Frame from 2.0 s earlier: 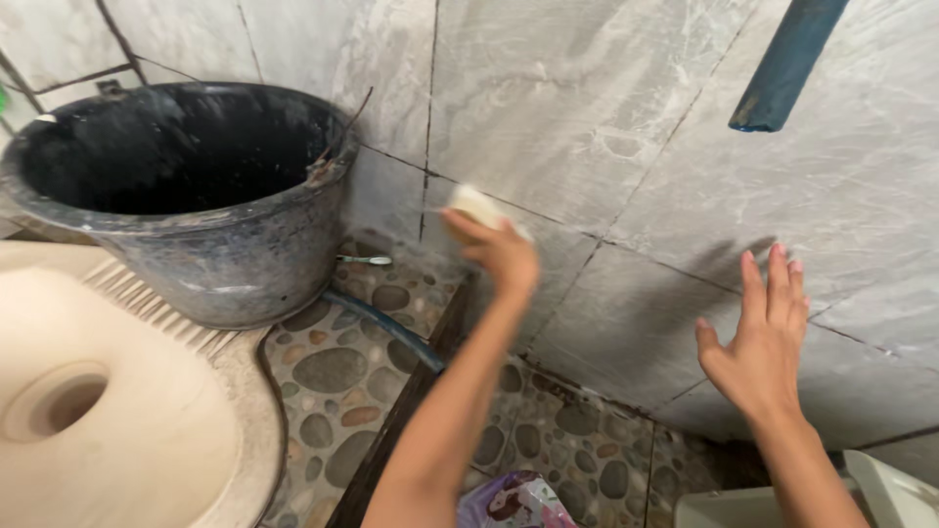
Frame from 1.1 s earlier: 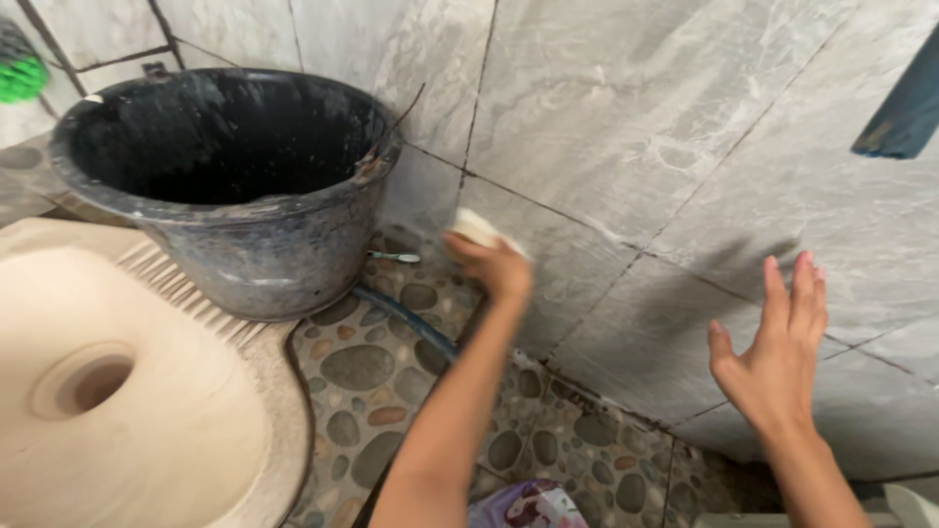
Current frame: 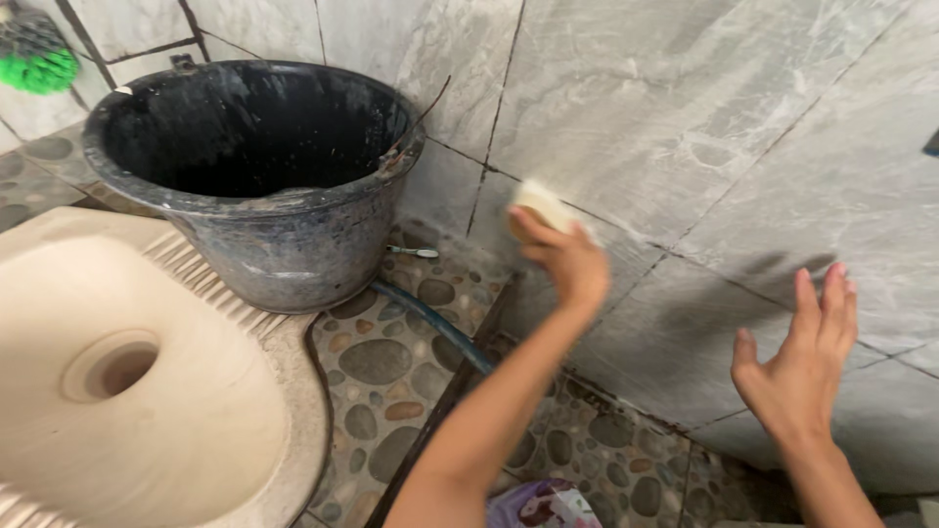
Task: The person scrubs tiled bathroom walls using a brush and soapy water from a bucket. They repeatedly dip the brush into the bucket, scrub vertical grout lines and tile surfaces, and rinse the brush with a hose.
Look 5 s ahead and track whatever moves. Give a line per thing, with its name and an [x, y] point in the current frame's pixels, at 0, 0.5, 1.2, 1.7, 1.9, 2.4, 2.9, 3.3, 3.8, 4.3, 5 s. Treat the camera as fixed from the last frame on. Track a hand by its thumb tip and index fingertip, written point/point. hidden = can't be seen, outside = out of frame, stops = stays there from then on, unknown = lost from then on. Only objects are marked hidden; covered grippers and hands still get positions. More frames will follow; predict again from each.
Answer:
scrub brush with white bristles: [540, 214] [519, 191] [496, 178] [602, 263] [603, 275] [584, 303] [320, 342] [278, 365] [280, 302] [277, 231] outside
black plastic bucket: [261, 176] [261, 176] [261, 176] [261, 176] [261, 176] [261, 176] [261, 176] [214, 136] [336, 114] [450, 102] [463, 93]
left hand: [574, 227]/[509, 216] [550, 200]/[484, 187] [517, 180]/[458, 166] [633, 290]/[576, 243] [633, 300]/[578, 239] [595, 332]/[590, 231] [311, 390]/[318, 267] [254, 413]/[287, 290] [266, 316]/[285, 235] [287, 229]/[273, 160] outside
right hand: [743, 334]/[806, 271] [754, 363]/[820, 301] [747, 365]/[814, 306] [735, 347]/[789, 288] [710, 336]/[736, 280] [644, 323]/[640, 284] [329, 171]/[392, 162] [334, 161]/[336, 181] [445, 158]/[445, 161] [554, 132]/[548, 137] [535, 191]/[533, 191]

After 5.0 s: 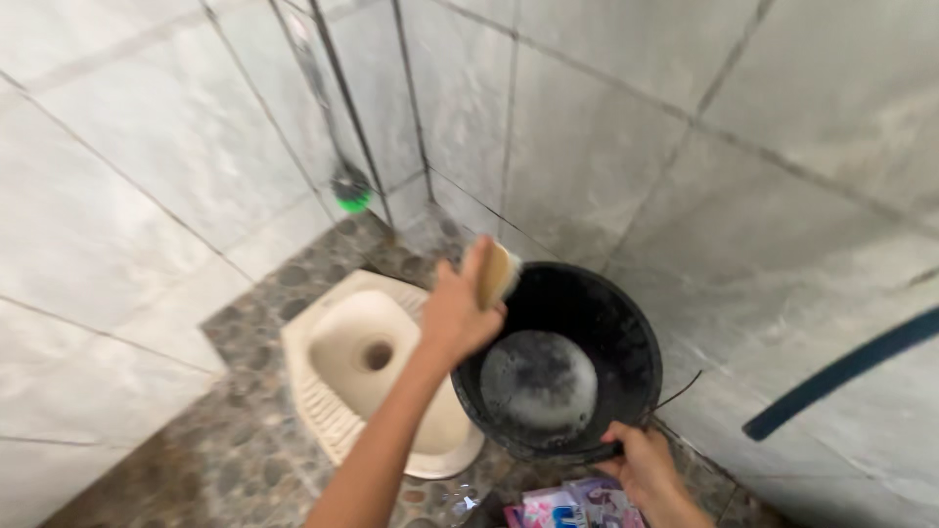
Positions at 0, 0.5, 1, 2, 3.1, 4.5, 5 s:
scrub brush with white bristles: [493, 277] [526, 321] [517, 312] [517, 312] [456, 221] outside hidden
black plastic bucket: [558, 364] [558, 328] [582, 222] outside outside outside outside
left hand: [498, 309]/[483, 235] [515, 365]/[542, 286] [384, 56]/outside outside outside outside outside
right hand: [612, 431]/[611, 428] [636, 458]/[631, 450] [690, 434]/[688, 417] [897, 116]/[847, 153] [378, 116]/[380, 46] outside unknown

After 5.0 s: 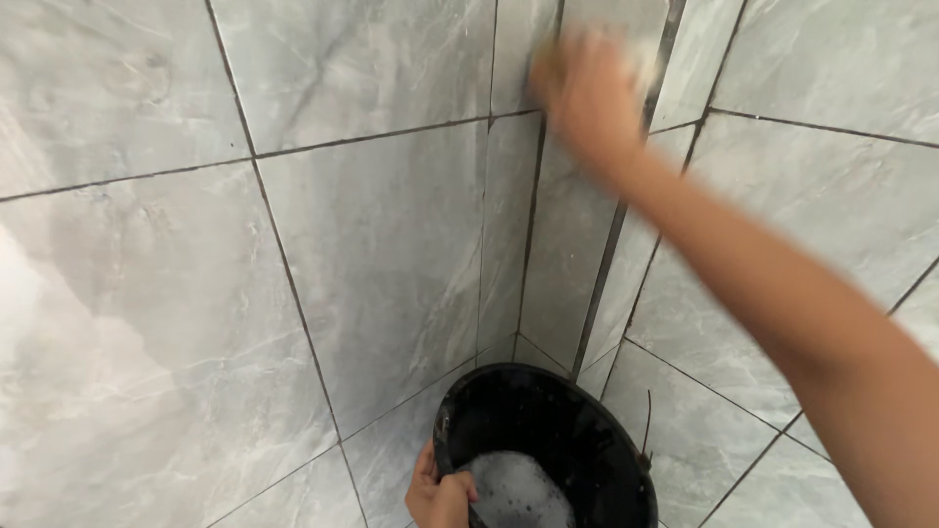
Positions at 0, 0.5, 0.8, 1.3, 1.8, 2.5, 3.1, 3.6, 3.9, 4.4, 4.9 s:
scrub brush with white bristles: [587, 70] outside [549, 208] [587, 136] outside [602, 64] [532, 388] [535, 501] [537, 398] [524, 324] [552, 351]
black plastic bucket: [543, 458] [543, 415] [537, 408] [528, 404] [538, 413] [540, 431] [542, 446] [568, 455] [575, 468] [547, 492] [567, 521]
left hand: [463, 481]/[446, 434] [468, 454]/[451, 409] [458, 444]/[441, 404] [467, 450]/[441, 414] [467, 454]/[448, 414] [466, 436]/[442, 402] [469, 454]/[440, 410] [511, 473]/[473, 420] [505, 486]/[473, 442] [492, 524]/[454, 491] outside/[488, 507]
right hand: [585, 107]/[567, 71] outside [553, 226]/[520, 214] [584, 174]/[567, 135] [638, 6]/outside [582, 97]/[556, 78] [557, 406]/[527, 376] [544, 525]/[511, 475] [552, 406]/[506, 357] [524, 349]/[500, 322] [556, 370]/[531, 360]

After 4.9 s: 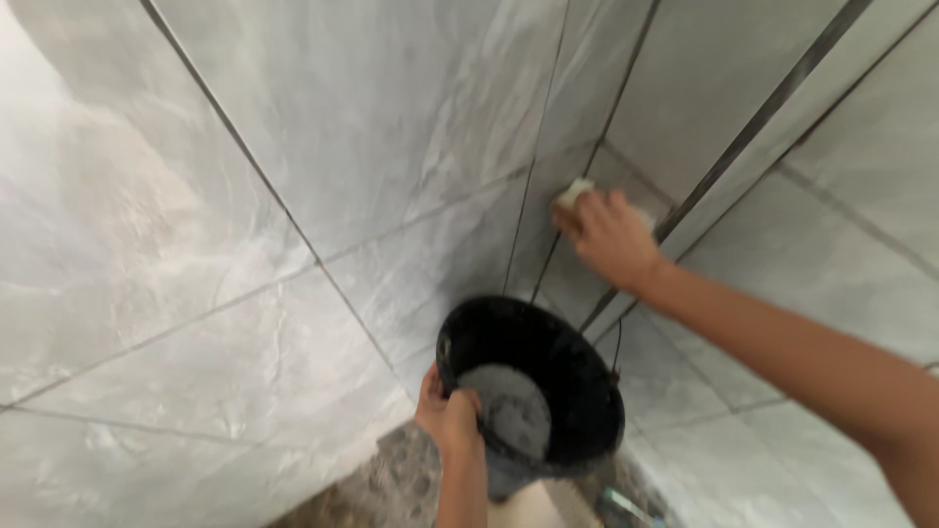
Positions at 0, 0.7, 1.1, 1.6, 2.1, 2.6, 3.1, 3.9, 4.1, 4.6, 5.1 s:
scrub brush with white bristles: [590, 207] [601, 346] [625, 411] [622, 415] [626, 406] [643, 412] [675, 351] [804, 367] [828, 440] outside hidden
black plastic bucket: [530, 393] [558, 377] [582, 398] [570, 393] [575, 390] [586, 395] [586, 395] [586, 395] hidden hidden hidden
left hand: [467, 392]/[447, 354] [515, 379]/[501, 353] [549, 398]/[539, 374] [530, 393]/[522, 369] [524, 397]/[508, 374] [567, 423]/[546, 386] [406, 399]/[390, 345] unknown
right hand: [583, 234]/[555, 210] [596, 364]/[595, 329] [617, 407]/[631, 391] [617, 411]/[632, 398] [621, 410]/[637, 388] [641, 410]/[652, 385] [674, 371]/[683, 313] [811, 403]/[790, 308] [829, 466]/[797, 381] outside unknown

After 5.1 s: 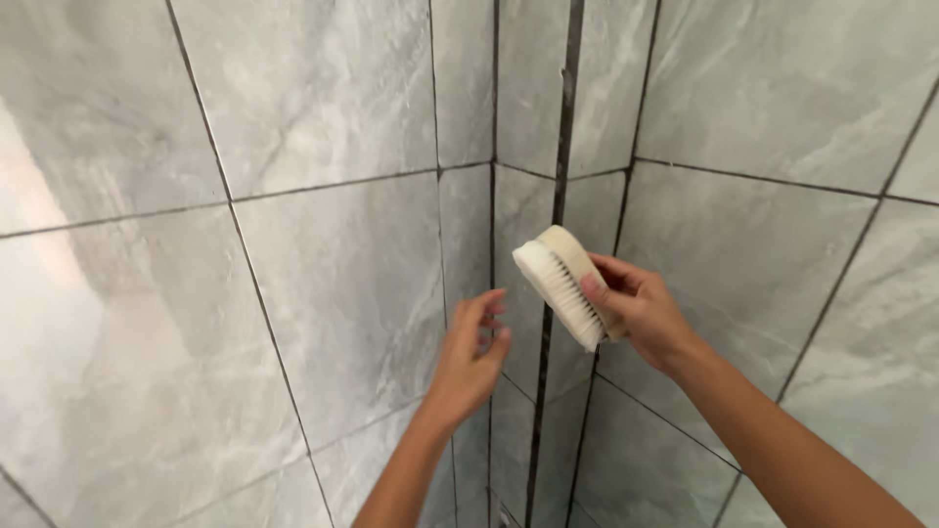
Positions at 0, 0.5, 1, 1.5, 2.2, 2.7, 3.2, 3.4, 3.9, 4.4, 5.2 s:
scrub brush with white bristles: [566, 286] [487, 237] outside [436, 3] [435, 24] outside outside [420, 10] [435, 93] outside outside
left hand: [513, 335]/[505, 295] [464, 221]/[471, 204] [482, 0]/outside [453, 37]/outside [456, 53]/outside [440, 15]/outside outside [442, 35]/outside [458, 118]/[420, 64] outside outside
right hand: [586, 277]/[574, 260] [510, 218]/[477, 220] [558, 64]/[565, 31] [579, 68]/[571, 24] [498, 19]/outside [508, 32]/outside [498, 42]/[501, 6] [502, 38]/[503, 6] [511, 52]/[511, 17] [515, 65]/[515, 33] [550, 78]/[551, 47]

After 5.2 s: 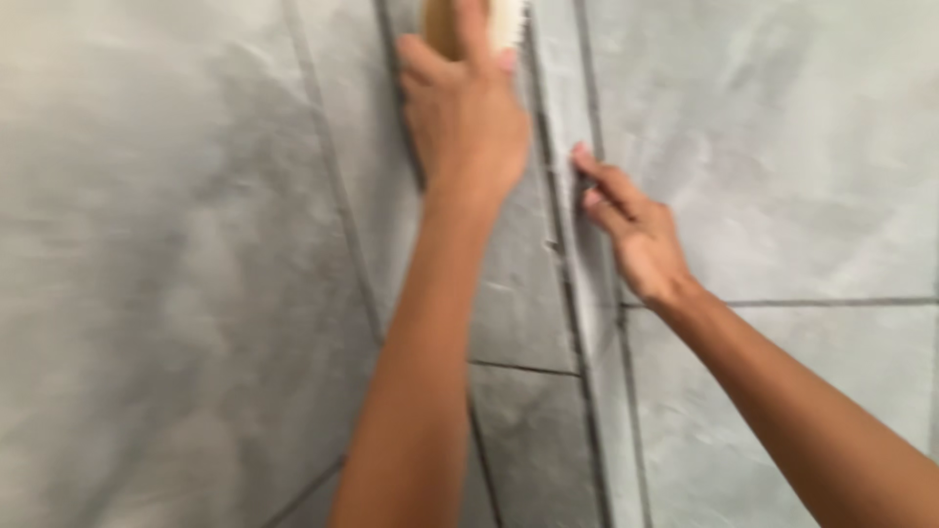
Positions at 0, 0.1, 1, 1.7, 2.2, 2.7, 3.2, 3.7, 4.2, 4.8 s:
scrub brush with white bristles: [469, 26] [471, 44] outside outside outside outside outside outside outside outside
left hand: [504, 55]/outside [502, 86]/[464, 2] outside outside outside outside outside outside outside outside
right hand: [590, 194]/[578, 158] [599, 216]/[583, 181] outside outside outside outside outside outside outside outside

